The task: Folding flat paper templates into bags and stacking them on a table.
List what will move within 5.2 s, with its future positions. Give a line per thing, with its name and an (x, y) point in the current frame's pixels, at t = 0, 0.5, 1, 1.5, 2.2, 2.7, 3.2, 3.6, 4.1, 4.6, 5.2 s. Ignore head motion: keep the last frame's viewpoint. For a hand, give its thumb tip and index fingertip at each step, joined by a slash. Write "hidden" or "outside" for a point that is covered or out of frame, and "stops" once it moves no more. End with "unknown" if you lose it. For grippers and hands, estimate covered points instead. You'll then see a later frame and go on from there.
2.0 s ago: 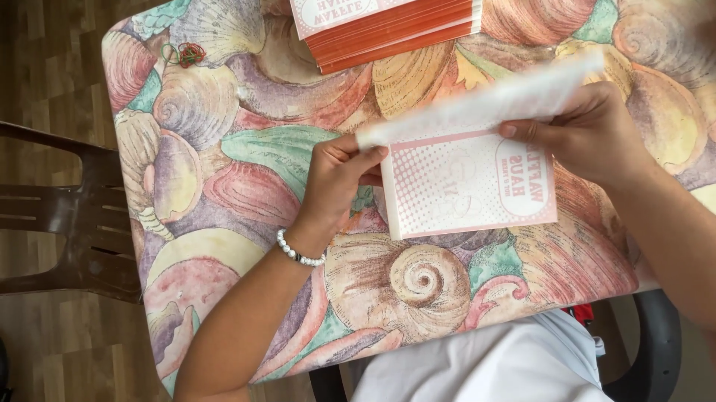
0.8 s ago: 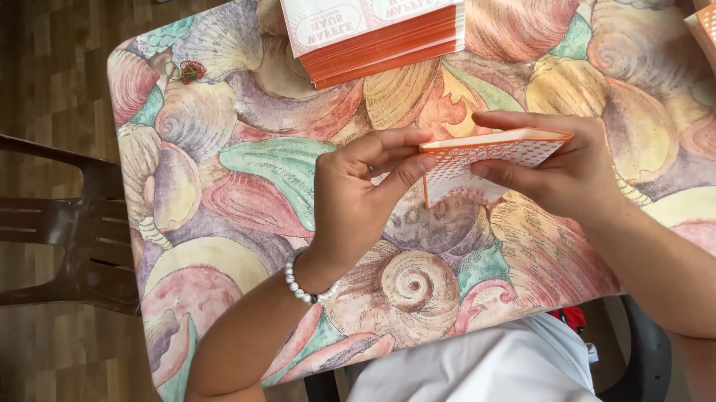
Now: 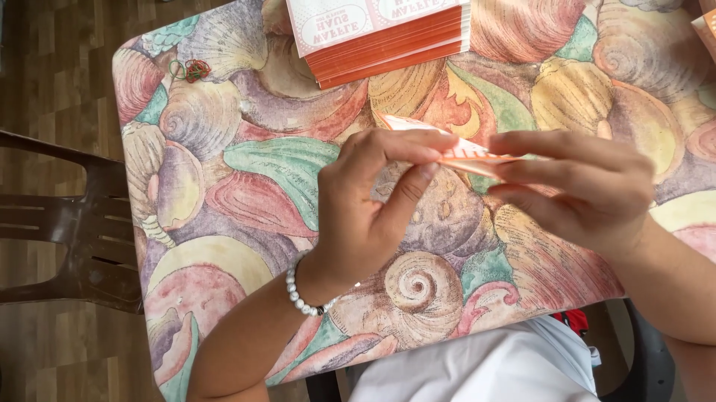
orange and white Waffle Haus paper bag template: (453, 151) (451, 194) (468, 169) (476, 175) (464, 153) (467, 154) (469, 153) (469, 153) (469, 154) (468, 156) (462, 157)
left hand: (433, 163)/(436, 164) (412, 152)/(403, 152) (422, 154)/(418, 153) (414, 147)/(414, 143) (408, 160)/(408, 142) (424, 188)/(426, 144) (429, 197)/(425, 141) stops
right hand: (491, 197)/(501, 175) (504, 207)/(522, 121) (521, 175)/(531, 161) (459, 128)/(488, 85) (446, 195)/(457, 195) (461, 199)/(460, 196) (512, 189)/(502, 179) (518, 185)/(507, 175) (530, 184)/(522, 170) (523, 184)/(516, 173) (489, 118)/(479, 127)

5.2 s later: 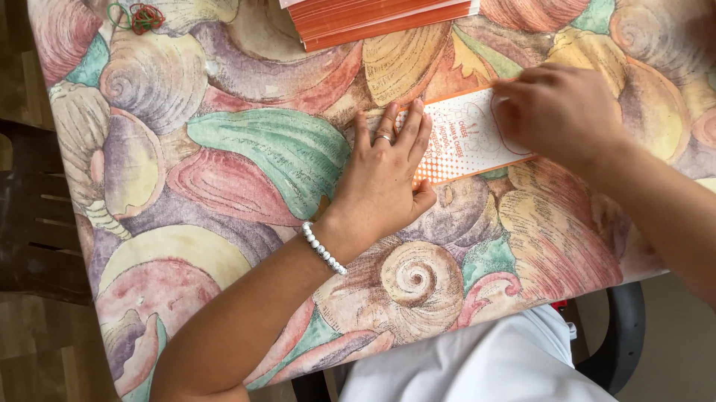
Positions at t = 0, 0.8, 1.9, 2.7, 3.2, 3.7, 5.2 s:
orange and white Waffle Haus paper bag template: (470, 134) (462, 122) (446, 134) (441, 146) (490, 129) (479, 90) outside
left hand: (430, 178)/(428, 114) (434, 186)/(429, 117) (439, 177)/(436, 111) (428, 133)/(419, 109) (570, 72)/(558, 70) (545, 11)/(535, 21) outside
right hand: (503, 90)/(488, 101) (475, 149)/(449, 117) unknown

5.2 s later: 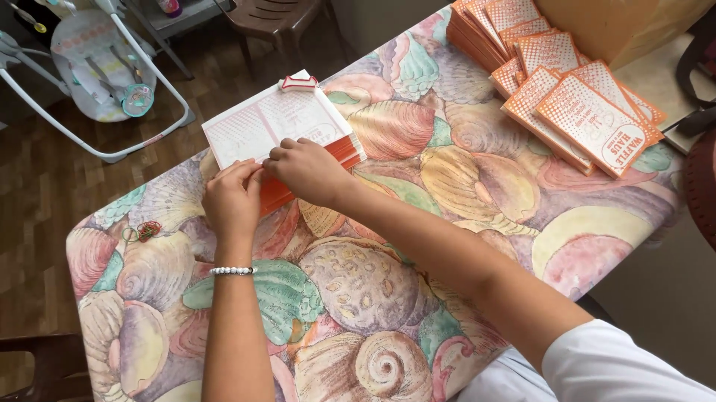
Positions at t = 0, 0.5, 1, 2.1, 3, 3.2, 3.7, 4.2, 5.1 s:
orange and white Waffle Haus paper bag template: (274, 125) (276, 130) (280, 127) (280, 126) (281, 127) (280, 134) (271, 130) (258, 143) (270, 146)
left hand: (262, 173)/(260, 168) (264, 170)/(225, 151) (256, 168)/(247, 169) (253, 181)/(251, 180) (256, 173)/(248, 169) (242, 164)/(223, 152) (247, 166)/(259, 166) (213, 159)/(223, 166) (258, 154)/(279, 161)
right hand: (283, 177)/(273, 173) (275, 159)/(274, 155) (286, 144)/(278, 143) (278, 151)/(276, 149) (274, 171)/(273, 168) (273, 159)/(272, 157) (274, 153)/(252, 116) (300, 97)/(294, 98) (377, 109)/(367, 121)

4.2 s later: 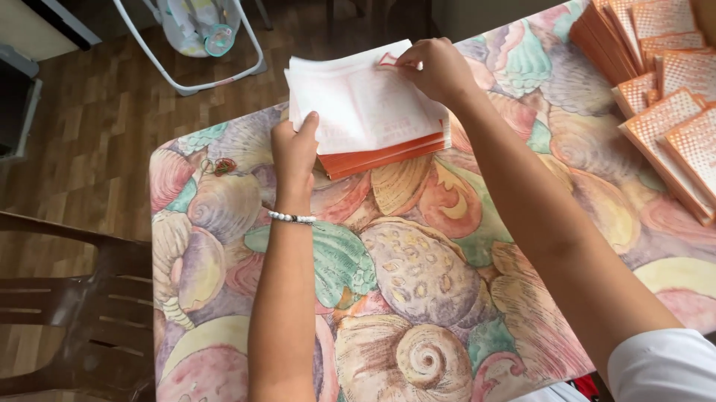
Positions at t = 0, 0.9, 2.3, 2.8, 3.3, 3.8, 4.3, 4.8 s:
orange and white Waffle Haus paper bag template: (364, 103) (421, 106) (484, 140) (481, 149) (480, 150) (482, 153) (487, 149) (489, 157)
small red and white paperweight: (398, 63) hidden (403, 48) stops
left hand: (313, 109)/(319, 119) (397, 113)/(414, 125) (402, 153)/(407, 149) (403, 155)/(408, 155) (404, 158)/(414, 158) (408, 161)/(415, 161) (413, 164)/(424, 170) (414, 168)/(422, 180)
right hand: (405, 65)/(398, 65) (506, 94)/(479, 106) (534, 158)/(558, 134) (532, 157)/(554, 135) (529, 158)/(547, 140) (526, 158)/(549, 141) (522, 168)/(563, 131) (479, 127)/(488, 96)

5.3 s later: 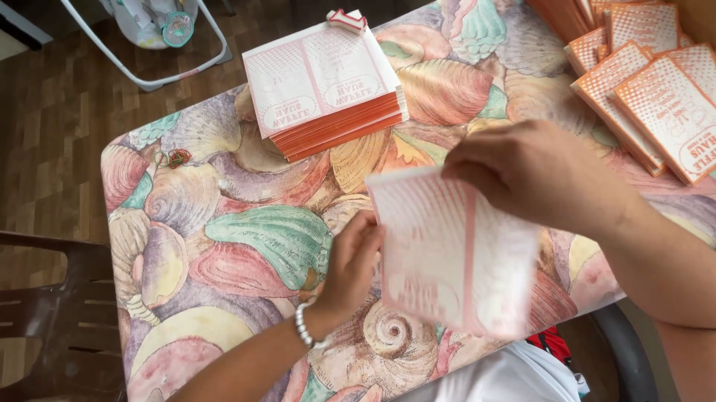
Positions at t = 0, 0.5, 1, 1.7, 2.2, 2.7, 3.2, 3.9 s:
orange and white Waffle Haus paper bag template: (461, 251) (450, 236) (450, 234) (449, 233) (447, 232) (449, 233) stops
left hand: (378, 222)/(378, 233) (376, 194)/(379, 185) (377, 190)/(377, 190) (377, 186)/(378, 188) (386, 190)/(394, 185) (396, 190)/(374, 202) (397, 195)/(378, 202) (396, 211)/(404, 191)
right hand: (446, 166)/(449, 174) (423, 185)/(418, 183) (424, 184)/(416, 176) (439, 178)/(438, 177) (451, 192)/(424, 182) (448, 194)/(416, 183) (449, 201)/(408, 183) (440, 197)/(431, 194)

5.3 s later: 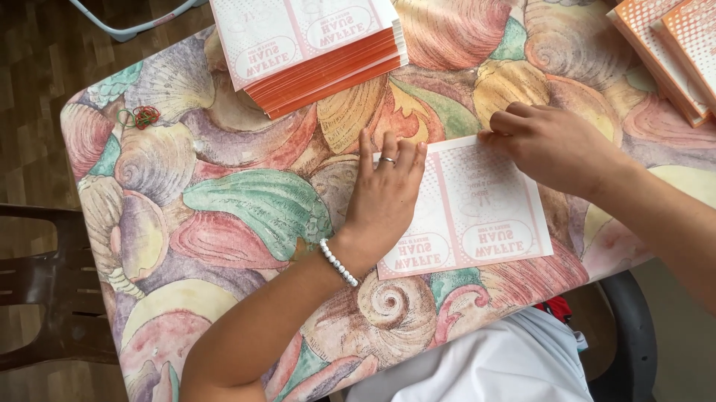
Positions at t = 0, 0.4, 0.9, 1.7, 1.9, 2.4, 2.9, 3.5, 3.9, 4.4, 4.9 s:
orange and white Waffle Haus paper bag template: (450, 203) (449, 203) (445, 203) (448, 205) (446, 202) (447, 208) (451, 201) (466, 113) (447, 113) (452, 221) (420, 215)
left hand: (401, 179)/(422, 145) (396, 172)/(430, 145) (414, 176)/(424, 154) (424, 164)/(457, 134) (427, 166)/(456, 136) (419, 148)/(418, 151) (459, 155)/(448, 144) (382, 127)/(379, 135) (384, 131)/(382, 137) (327, 171)/(332, 163) (346, 192)/(342, 165)
right hand: (502, 147)/(486, 139) (533, 144)/(528, 141) (499, 149)/(483, 144) (521, 151)/(499, 139) (506, 143)/(500, 134) (502, 144)/(504, 147) (529, 115)/(522, 109) outside (350, 87)/(358, 53) (363, 130)/(360, 124) (352, 154)/(346, 148)

